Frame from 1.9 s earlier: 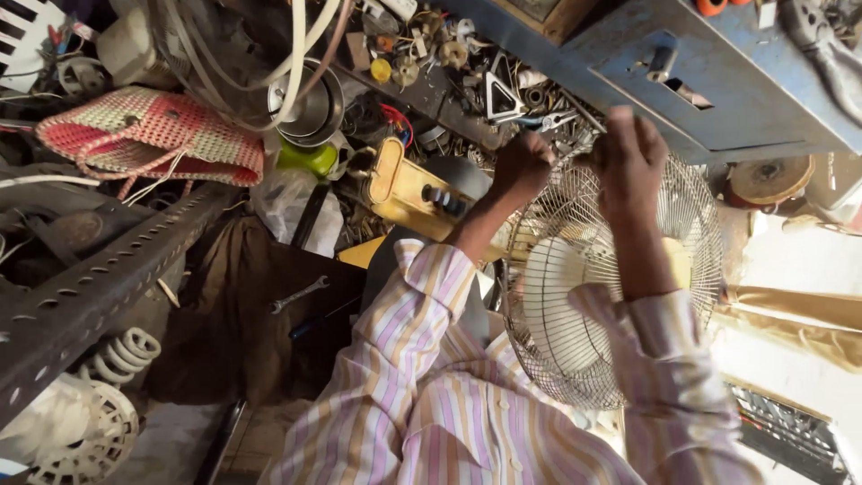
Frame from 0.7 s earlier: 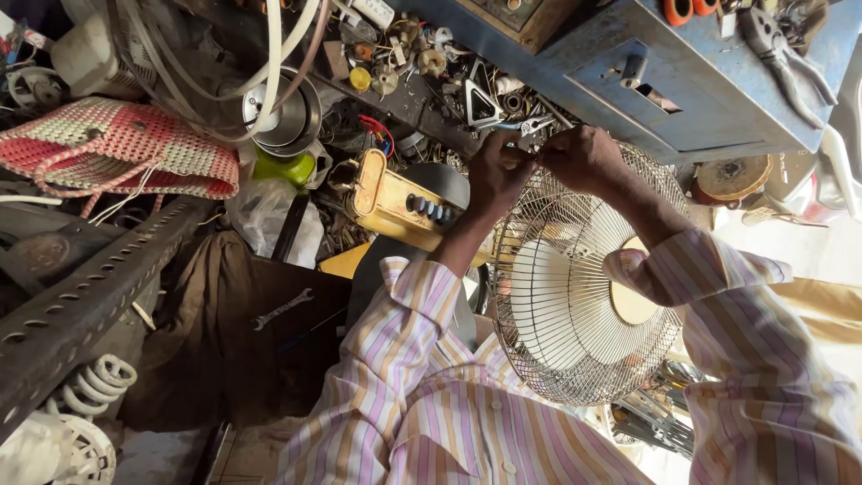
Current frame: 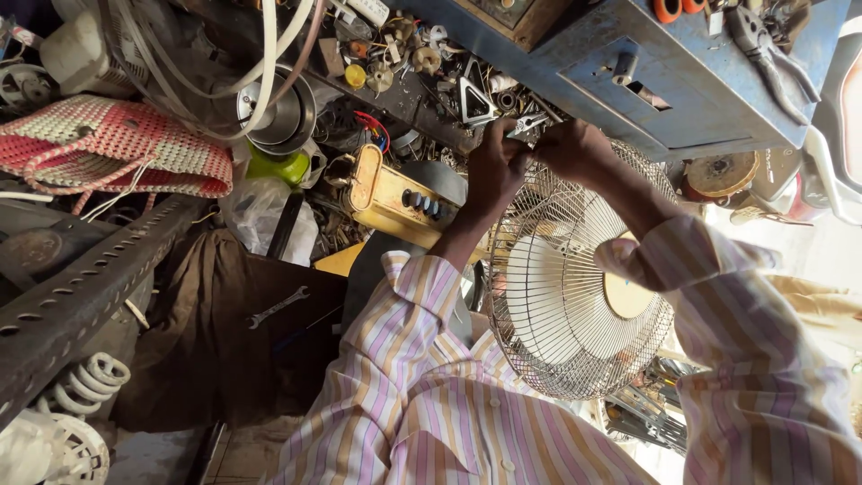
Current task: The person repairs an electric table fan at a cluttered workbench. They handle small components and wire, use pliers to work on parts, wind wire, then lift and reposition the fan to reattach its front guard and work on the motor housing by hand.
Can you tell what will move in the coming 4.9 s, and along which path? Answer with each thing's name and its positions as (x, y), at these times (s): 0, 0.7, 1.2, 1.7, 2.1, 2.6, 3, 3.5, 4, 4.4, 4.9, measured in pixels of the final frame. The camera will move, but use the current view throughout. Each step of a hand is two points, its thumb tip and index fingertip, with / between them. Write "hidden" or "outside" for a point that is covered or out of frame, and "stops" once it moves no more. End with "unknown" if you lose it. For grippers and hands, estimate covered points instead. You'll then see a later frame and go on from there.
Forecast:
yellow table fan with wire guard: (566, 263) (561, 263) (568, 254) (591, 248) (601, 252) (589, 260) (586, 255) (589, 253) (584, 255) (590, 260) (591, 269)
orange-handled scissors: (676, 8) (676, 8) (676, 8) (676, 8) (676, 8) (640, 80) (618, 124) (597, 167) (566, 159) (584, 133) outside
thin white wire: (528, 148) (530, 148) (543, 146) (534, 166) (509, 159) (485, 152) (504, 171) (518, 165) (524, 156) (490, 151) (503, 224)
left hand: (527, 147)/(514, 124) (529, 149)/(504, 138) (528, 154)/(527, 143) (546, 160)/(532, 154) (538, 161)/(549, 143) (535, 144)/(539, 142) (541, 158)/(550, 144) (536, 133)/(533, 143) (538, 141)/(532, 146) (523, 110)/(529, 119) (551, 193)/(549, 154)
right hand: (532, 149)/(534, 151) (531, 152)/(536, 153) (571, 152)/(569, 158) (572, 126)/(559, 139) (553, 123)/(540, 142) unknown

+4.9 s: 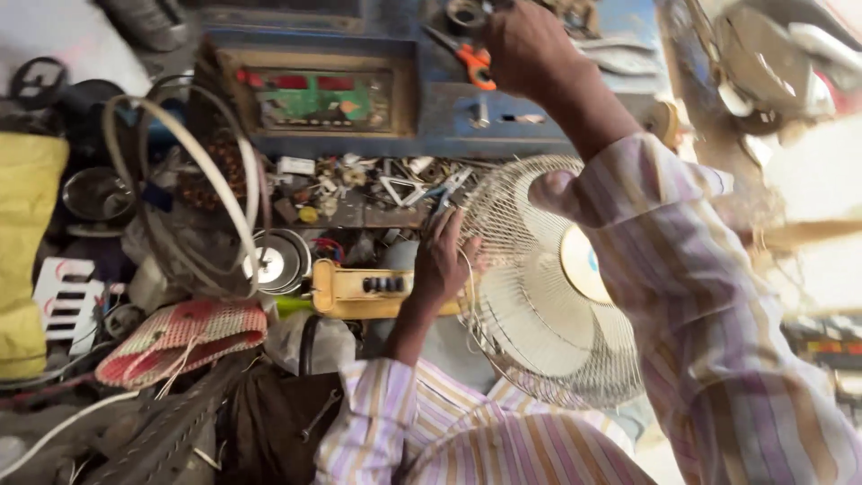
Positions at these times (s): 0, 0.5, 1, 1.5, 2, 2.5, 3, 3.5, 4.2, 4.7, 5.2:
thin white wire: (469, 269) (438, 263) (437, 269) (440, 271) (410, 407) (384, 389) (396, 365) stops
left hand: (471, 234)/(455, 205) (464, 232)/(466, 227) (464, 228)/(464, 223) (466, 234)/(459, 231) (407, 343)/(413, 332) (318, 415)/(313, 413) (309, 439)/(310, 405) (441, 322)/(432, 267) (379, 280)/(390, 272) (423, 261)/(428, 249) (404, 260)/(409, 245)
right hand: (500, 57)/(496, 50) (725, 367)/(724, 359) (680, 374)/(676, 365) (673, 376)/(662, 360) (716, 393)/(716, 383) (704, 385)/(706, 377) (692, 371)/(692, 363) (694, 283)/(649, 282) (679, 299)/(649, 290) (676, 328)/(662, 311) (641, 322)/(638, 311)

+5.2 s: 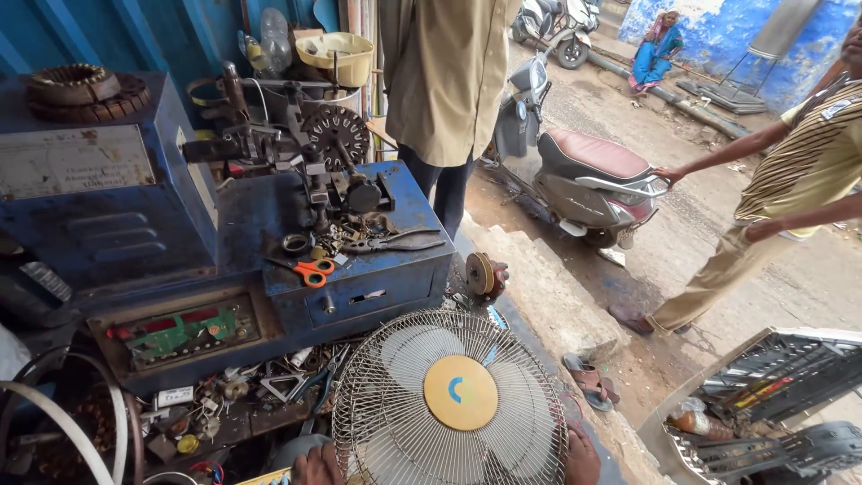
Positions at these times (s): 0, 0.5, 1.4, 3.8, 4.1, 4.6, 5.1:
yellow table fan with wire guard: (447, 418) (465, 405) (371, 453) (409, 440) (430, 419) (446, 433) (446, 433)
black electrical tape roll: (295, 244) hidden hidden hidden (303, 379) (304, 421) (347, 473)
left hand: (323, 462)/(324, 443) (299, 469)/(287, 450) (229, 473)/(234, 467) outside (234, 484)/outside (198, 483)/(169, 450) outside
right hand: (572, 430)/(565, 420) (583, 417)/(584, 412) (282, 461)/(275, 456) unknown

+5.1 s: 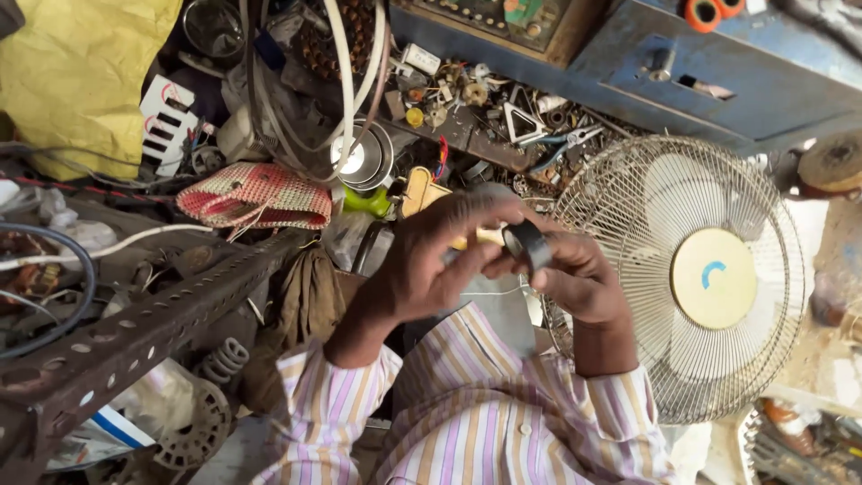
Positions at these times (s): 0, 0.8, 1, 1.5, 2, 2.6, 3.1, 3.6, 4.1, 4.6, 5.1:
black electrical tape roll: (527, 247) (600, 310) (604, 330) (590, 332) (538, 326) (497, 351) (473, 365) (586, 195) hidden hidden hidden
left hand: (495, 238)/(508, 195) (602, 370)/(629, 362) (602, 372)/(634, 371) (577, 338)/(602, 336) (483, 299)/(487, 269) unknown
right hand: (536, 278)/(519, 268) (573, 336)/(570, 319) (576, 347)/(581, 330) (556, 356)/(560, 336) (563, 390)/(571, 370) unknown

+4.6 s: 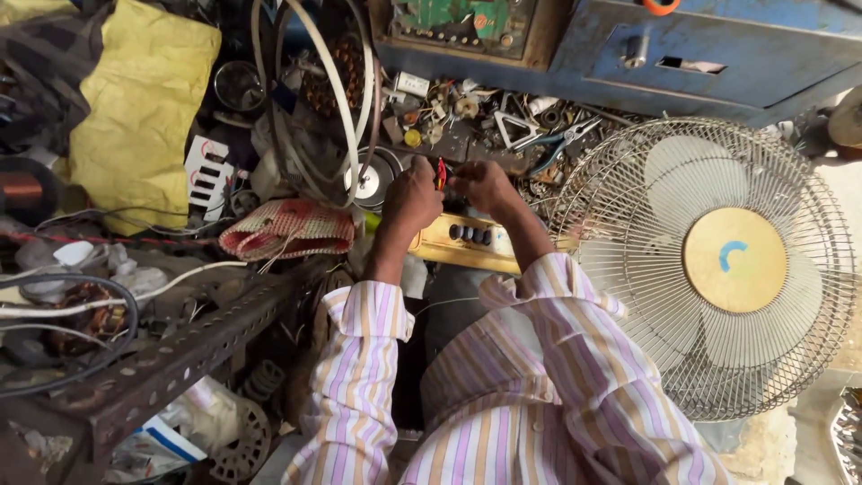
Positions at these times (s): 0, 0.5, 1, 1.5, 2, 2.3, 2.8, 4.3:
yellow table fan with wire guard: (673, 267) (682, 263) (682, 264) (680, 269) (678, 261) (673, 262) (676, 268) (658, 249)
left hand: (442, 193)/(426, 173) (453, 189)/(436, 178) (445, 175)/(439, 175) (445, 193)/(442, 172) (443, 185)/(437, 182) (445, 196)/(444, 189) (438, 196)/(437, 187) (439, 194)/(429, 195)
right hand: (451, 182)/(455, 177) (462, 191)/(468, 184) (469, 206)/(473, 194) (460, 190)/(459, 183) (464, 202)/(454, 186) (481, 149)/(469, 132) (464, 205)/(462, 195) (463, 204)/(458, 194)

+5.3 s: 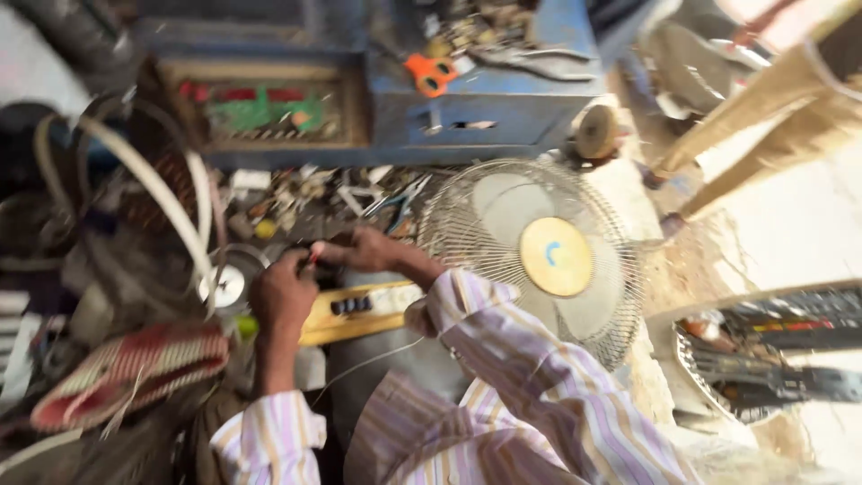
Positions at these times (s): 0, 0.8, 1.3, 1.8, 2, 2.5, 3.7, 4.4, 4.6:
yellow table fan with wire guard: (512, 267) (508, 281) (508, 277) (510, 283) (509, 279) (504, 291) (498, 289) (497, 304) (493, 301)
left hand: (312, 265)/(305, 259) (307, 276)/(301, 274) (300, 268)/(292, 267) (310, 271)/(301, 268) (305, 269)/(297, 267) (306, 284)/(293, 267) (282, 258)/(282, 258) (280, 256)/(294, 264) (279, 252)/(286, 262)
right hand: (318, 247)/(313, 249) (322, 242)/(318, 258) (313, 266)/(313, 266) (315, 252)/(318, 251) (319, 264)/(321, 264) (312, 265)/(318, 266) (288, 271)/(302, 279) (486, 389)/(485, 380) (561, 383)/(550, 388)

